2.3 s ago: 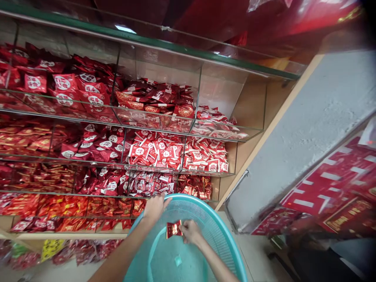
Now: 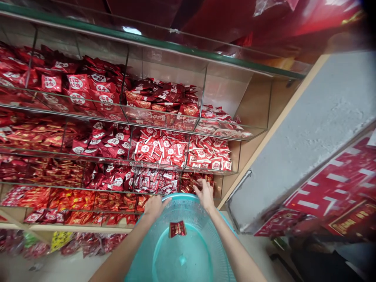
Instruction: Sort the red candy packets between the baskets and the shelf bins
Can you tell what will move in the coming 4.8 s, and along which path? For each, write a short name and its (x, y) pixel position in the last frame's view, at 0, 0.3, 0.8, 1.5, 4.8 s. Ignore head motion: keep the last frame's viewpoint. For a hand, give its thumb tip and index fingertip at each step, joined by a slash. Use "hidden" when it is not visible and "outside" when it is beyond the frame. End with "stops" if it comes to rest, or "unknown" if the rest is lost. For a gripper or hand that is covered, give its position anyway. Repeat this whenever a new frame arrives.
red and gold candy packet: hidden (188, 206) (183, 226) (190, 233) (190, 233)
left hand: (170, 198)/(160, 202) (170, 197)/(160, 201) (170, 197)/(161, 201) (168, 198)/(160, 203) (162, 205)/(157, 202)
right hand: (195, 186)/(197, 182) (193, 210)/(190, 205) (191, 228)/(184, 223) (212, 210)/(212, 208) (185, 226)/(184, 225)

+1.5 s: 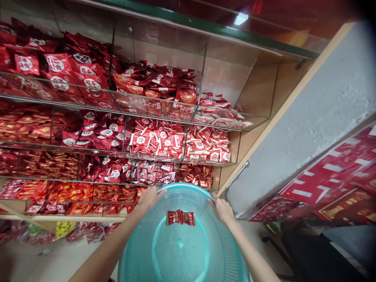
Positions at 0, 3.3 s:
left hand: (166, 189)/(158, 194) (160, 196)/(155, 194)
right hand: (209, 200)/(210, 198) (183, 216)/(182, 215)

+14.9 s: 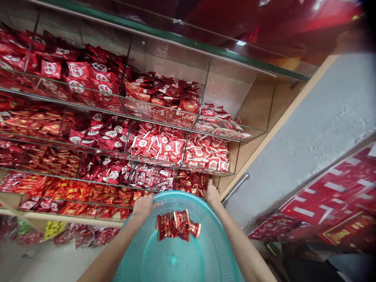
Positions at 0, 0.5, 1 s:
red and gold candy packet: hidden (205, 187) (196, 223)
right hand: (206, 189)/(208, 181) (204, 189)/(206, 181) (195, 233)/(191, 223)

